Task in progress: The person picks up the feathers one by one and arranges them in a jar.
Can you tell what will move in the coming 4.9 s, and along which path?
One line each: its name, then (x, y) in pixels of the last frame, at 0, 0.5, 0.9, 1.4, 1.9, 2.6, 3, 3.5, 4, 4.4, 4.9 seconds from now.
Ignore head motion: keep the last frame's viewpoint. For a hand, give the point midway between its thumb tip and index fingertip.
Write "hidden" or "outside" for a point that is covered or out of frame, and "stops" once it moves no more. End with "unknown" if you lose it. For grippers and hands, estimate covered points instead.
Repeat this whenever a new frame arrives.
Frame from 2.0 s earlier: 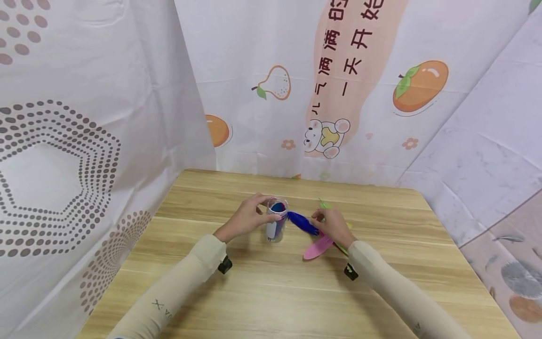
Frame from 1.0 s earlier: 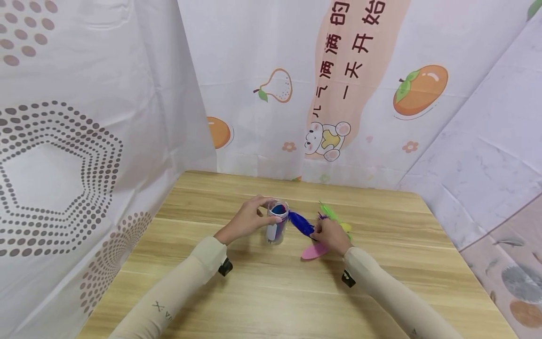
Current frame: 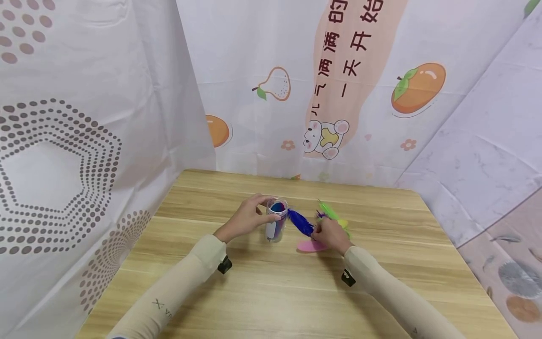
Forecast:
dark blue feather: (300, 223) (299, 223) (300, 223) (304, 219) (305, 212) (308, 204) (308, 201) (308, 194) (305, 187) (302, 183) (297, 185)
right hand: (313, 239) (314, 241) (316, 233) (318, 222) (321, 213) (323, 202) (322, 197) (322, 190) (322, 183) (319, 179) (313, 180)

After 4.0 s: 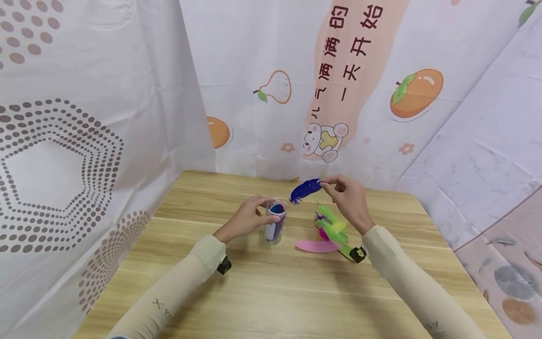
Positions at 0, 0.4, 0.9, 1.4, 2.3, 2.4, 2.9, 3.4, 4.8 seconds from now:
dark blue feather: (305, 189) (302, 185) (296, 187) (290, 192) (278, 204) (277, 205) (276, 209) stops
right hand: (321, 186) (318, 182) (312, 182) (305, 187) (286, 199) (284, 200) (274, 204) (273, 204) (297, 211)

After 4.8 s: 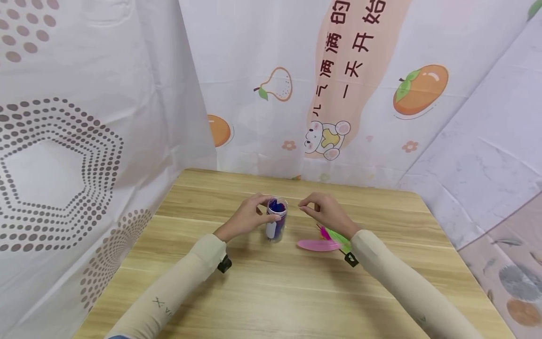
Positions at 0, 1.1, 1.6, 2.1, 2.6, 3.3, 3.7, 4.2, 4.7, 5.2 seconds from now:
light pink feather: (319, 245) (319, 245) (315, 246) (312, 246) (320, 249) (325, 232) (323, 224) (323, 211) (322, 199) (320, 188)
right hand: (298, 210) (322, 237) (316, 245) (313, 247) (315, 246) (321, 224) (322, 217) (325, 205) (326, 194) (327, 181)

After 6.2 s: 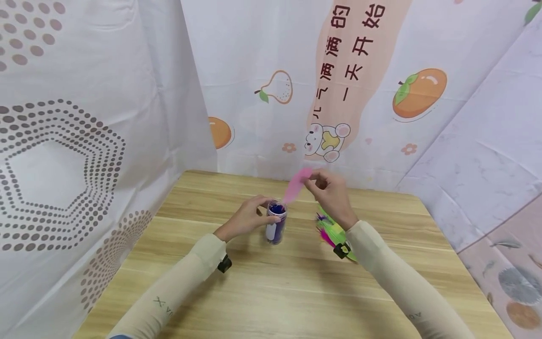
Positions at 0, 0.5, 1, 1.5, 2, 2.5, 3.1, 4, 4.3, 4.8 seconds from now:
light pink feather: (296, 186) (284, 198) (281, 203) (278, 210) stops
right hand: (301, 181) (287, 193) (282, 198) (282, 201) (296, 204) (321, 216) (343, 237) (351, 257) (352, 257) (353, 249)

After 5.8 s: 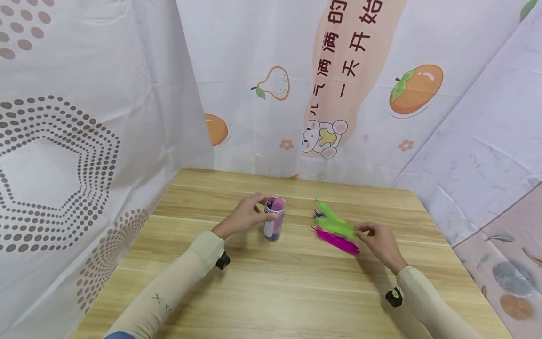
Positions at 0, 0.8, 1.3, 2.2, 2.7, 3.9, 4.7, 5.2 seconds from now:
light green feather: (335, 227) (334, 220) (333, 214) (331, 205) (327, 200) (314, 194) (306, 193) (297, 197)
right hand: (355, 232) (356, 222) (354, 216) (353, 206) (351, 201) (337, 197) (329, 194) (316, 194)

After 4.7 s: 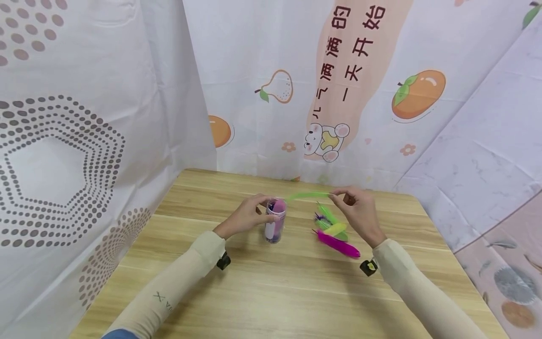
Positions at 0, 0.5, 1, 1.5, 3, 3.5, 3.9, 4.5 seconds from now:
light green feather: (307, 195) (298, 199) (289, 201) (277, 205) (270, 207) stops
right hand: (330, 196) (317, 197) (300, 199) (281, 201) (288, 198) (314, 210) (327, 219) (339, 235)

